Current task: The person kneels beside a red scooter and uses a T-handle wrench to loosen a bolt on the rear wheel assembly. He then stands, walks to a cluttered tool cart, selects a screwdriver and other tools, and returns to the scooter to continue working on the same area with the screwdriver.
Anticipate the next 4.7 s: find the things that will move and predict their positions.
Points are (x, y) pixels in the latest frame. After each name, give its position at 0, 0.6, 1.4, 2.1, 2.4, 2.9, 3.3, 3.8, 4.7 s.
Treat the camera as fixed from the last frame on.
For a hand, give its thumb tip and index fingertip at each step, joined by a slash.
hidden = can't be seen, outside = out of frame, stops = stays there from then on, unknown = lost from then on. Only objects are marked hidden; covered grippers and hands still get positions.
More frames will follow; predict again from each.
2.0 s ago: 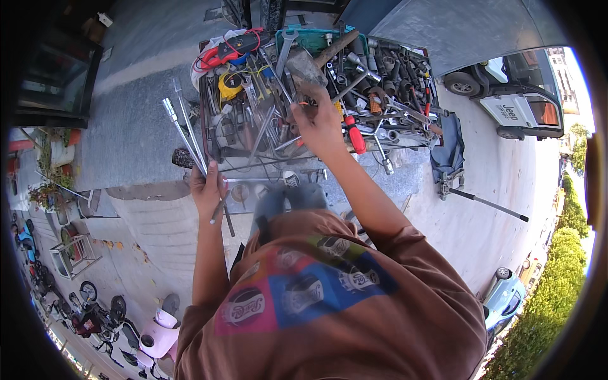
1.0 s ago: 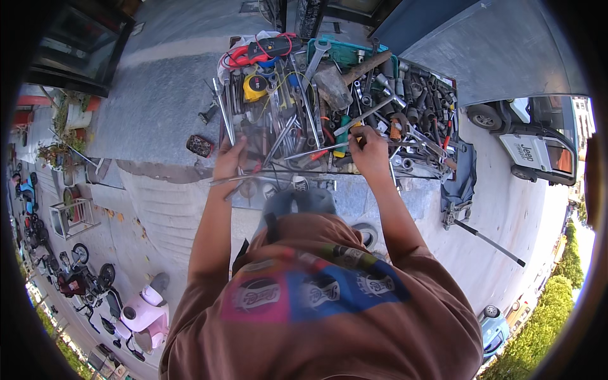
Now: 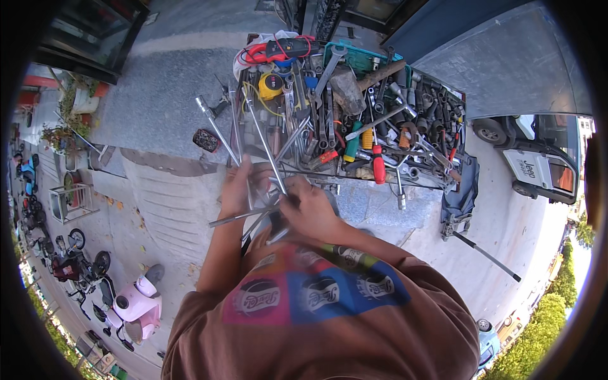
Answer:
bunch of T-handle socket wrenches: (237, 163) (196, 193) (182, 220) (179, 229) (181, 220) (202, 184) (222, 184) (235, 190) (213, 208)
chrome T-handle socket wrench: (269, 155) (184, 178) (165, 214) (162, 224) (175, 215) (208, 186) (238, 194) (253, 199) (222, 212)
red and black clamp meter: (279, 50) (270, 52) outside (284, 54) stops
left hand: (245, 154)/(250, 169) (203, 187)/(207, 189) (183, 213)/(188, 228) (175, 219)/(186, 233) (175, 209)/(184, 226) (192, 167)/(197, 190) (216, 161)/(223, 189) (223, 176)/(231, 201) (205, 196)/(215, 212)
right hand: (283, 199)/(291, 186) (289, 64)/(286, 40) (284, 10)/outside (304, 62)/(303, 38) (297, 123)/(298, 104) (312, 229)/(311, 215) (276, 229)/(266, 203) (288, 232)/(292, 218) (388, 195)/(384, 189)

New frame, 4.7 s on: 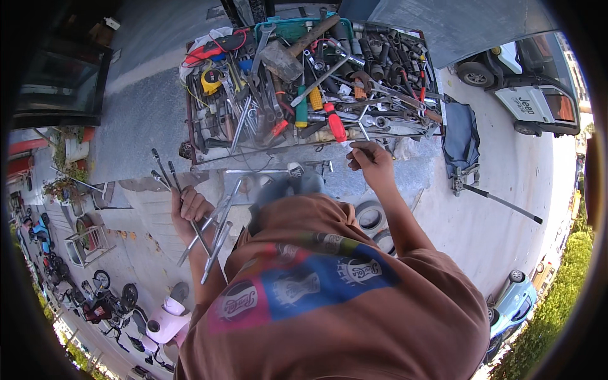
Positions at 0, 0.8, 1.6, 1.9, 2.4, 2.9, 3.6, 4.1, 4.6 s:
bunch of T-handle socket wrenches: (181, 197) (177, 217) (176, 219) (175, 220) (181, 221) (183, 216) (188, 223) stops
chrome T-handle socket wrench: (178, 193) (174, 214) (172, 217) (171, 218) (178, 219) (180, 215) (186, 221) stops
long tarnished combination wrench: hidden hidden (251, 79) (244, 79) (255, 97) (271, 76) (258, 73) (259, 73) (272, 84)
left hand: (173, 187)/(182, 199) (170, 211)/(178, 219) (171, 213)/(178, 220) (170, 213)/(177, 219) (176, 214)/(183, 221) (179, 211)/(184, 218) (185, 217)/(190, 223) (186, 214)/(193, 221) unknown
right hand: (355, 150)/(351, 145) (290, 107)/(291, 100) (257, 95)/(255, 87) (247, 88)/(241, 73) (252, 87)/(254, 83) (282, 55)/(281, 59) (245, 52)/(240, 60) (246, 51)/(242, 59) (246, 83)/(251, 68)

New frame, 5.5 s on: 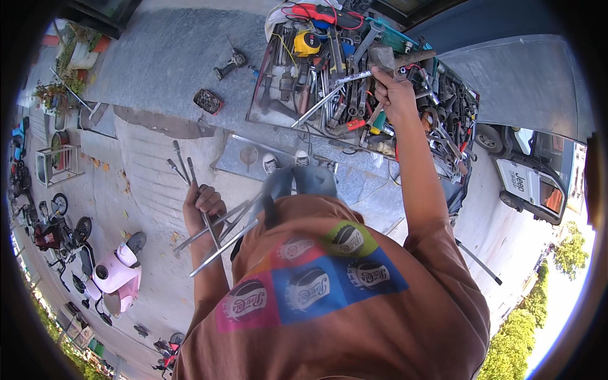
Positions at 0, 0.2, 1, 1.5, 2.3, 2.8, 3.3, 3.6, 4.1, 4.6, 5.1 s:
bunch of T-handle socket wrenches: (195, 191) (195, 183) (179, 179) (196, 201) (186, 152) (233, 112) (236, 93) stops
chrome T-handle socket wrench: (193, 188) (193, 180) (177, 177) (196, 197) (187, 149) (235, 108) (238, 92) (238, 91) (238, 91) (238, 91) hidden
long tarnished combination wrench: (374, 116) (374, 124) (353, 161) (365, 175) (291, 205) (277, 228) (272, 226) (269, 224) (236, 207) (225, 211) (291, 237)
small shiny wrench: (355, 77) (355, 88) (349, 126) (359, 147) (274, 199) hidden hidden hidden hidden (215, 171) (276, 195)
left hand: (193, 181)/(198, 193) (195, 173)/(199, 186) (192, 163)/(195, 182) (198, 178)/(200, 197) (213, 157)/(212, 158) (243, 119)/(246, 119) (245, 102)/(244, 102) (233, 95)/(231, 93) (226, 161)/(233, 166) (195, 158)/(204, 152) (258, 173)/(263, 165)
right hand: (374, 69)/(375, 70) (378, 86)/(377, 86) (375, 129)/(372, 126) (388, 142)/(381, 141) (291, 190)/(288, 194) (277, 220)/(274, 228) (270, 224)/(266, 229) (270, 216)/(267, 220) (241, 191)/(239, 197) (237, 185)/(234, 188) (293, 214)/(288, 218)

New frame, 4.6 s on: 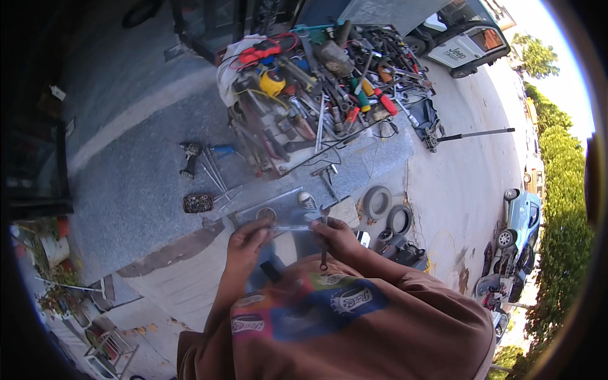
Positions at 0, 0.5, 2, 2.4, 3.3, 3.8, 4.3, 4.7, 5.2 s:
long tarnished combination wrench: (324, 247) (385, 215) (394, 154) (390, 145) (398, 139) (393, 147) (394, 149) (391, 147) (381, 157)
small shiny wrench: (290, 228) (355, 196) (380, 160) (384, 145) (392, 152) (387, 163) (389, 166) (387, 169) (377, 179)
left hand: (265, 233)/(267, 223) (336, 191)/(332, 183) (385, 164)/(383, 169) (389, 146)/(390, 157) (399, 154)/(396, 157) (395, 164)/(391, 162) (396, 164)/(392, 164) (393, 167)/(391, 167) (384, 175)/(381, 174)
right hand: (315, 222)/(315, 226) (373, 199)/(372, 206) (413, 134)/(403, 134) (414, 97)/(413, 91) (407, 97)/(408, 93) stops

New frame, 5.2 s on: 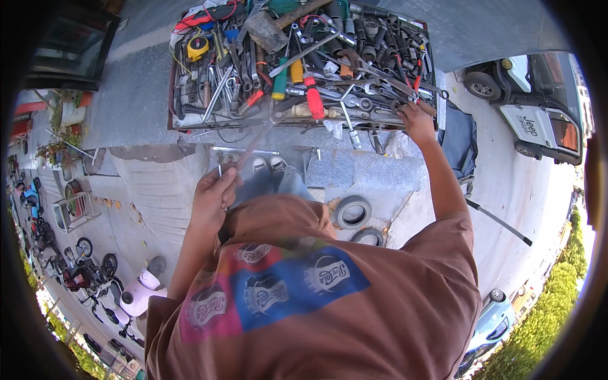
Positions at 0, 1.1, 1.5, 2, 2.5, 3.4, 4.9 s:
long tarnished combination wrench: (248, 152) (193, 220) (214, 215) (206, 209) (200, 227) (206, 304) (249, 358)
small shiny wrench: (220, 169) (157, 206) (188, 181) (178, 181) (165, 209) (197, 314) hidden
chrome ratchet wrench with socket: (298, 92) (298, 123) (226, 165) (195, 176) (185, 202) (197, 287) (260, 358)
screwdriver with thick red handle: (314, 100) (314, 100) (314, 100) (317, 97) (342, 117) hidden hidden
left hand: (231, 170)/(238, 169) (151, 199)/(166, 203) (193, 177)/(205, 178) (183, 173)/(196, 174) (170, 200)/(178, 192) (190, 311)/(188, 304) (259, 365)/(256, 364)
right hand: (401, 115)/(403, 112) (298, 135)/(297, 136) (232, 182)/(235, 179) (313, 108)/(325, 90) (346, 124)/(344, 118) (163, 128)/(158, 114) (183, 317)/(184, 316)

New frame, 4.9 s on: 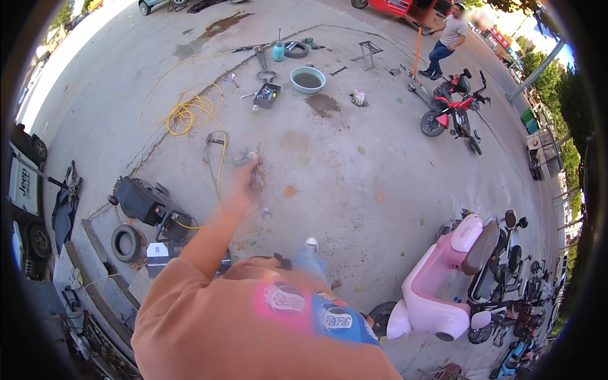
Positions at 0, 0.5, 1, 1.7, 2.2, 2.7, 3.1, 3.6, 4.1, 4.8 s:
long tarnished combination wrench: (262, 192) (241, 141) (260, 47) (253, 27) (253, 51) (252, 44) (264, 32) (282, 16) (334, 32) (405, 65)
small shiny wrench: hidden (220, 124) hidden hidden hidden hidden hidden hidden hidden (414, 64)
chrome ratchet wrench with socket: (257, 166) (229, 124) (255, 37) (252, 25) (251, 52) (252, 45) (266, 32) (287, 14) (341, 28) (414, 66)
long screwdriver with orange and black handle: hidden hidden (260, 48) (260, 48) (260, 48) (263, 50) (270, 28) (293, 8) (315, 31) (398, 63)
left hand: (253, 158)/(258, 165) (225, 118)/(232, 121) (253, 35)/(258, 37) (251, 23)/(253, 25) (253, 51)/(254, 51) (254, 44)/(255, 44) (250, 46)/(248, 47) (291, 12)/(292, 17) (344, 29)/(343, 32) (417, 66)/(417, 71)
right hand: (358, 312)/(357, 311) (362, 100)/(361, 101) (354, 107)/(355, 111) (284, 26)/(284, 27) (265, 49)/(265, 50) (264, 53)/(264, 53) (272, 31)/(272, 31) (293, 13)/(294, 16) (314, 34)/(312, 37) (393, 66)/(392, 71)

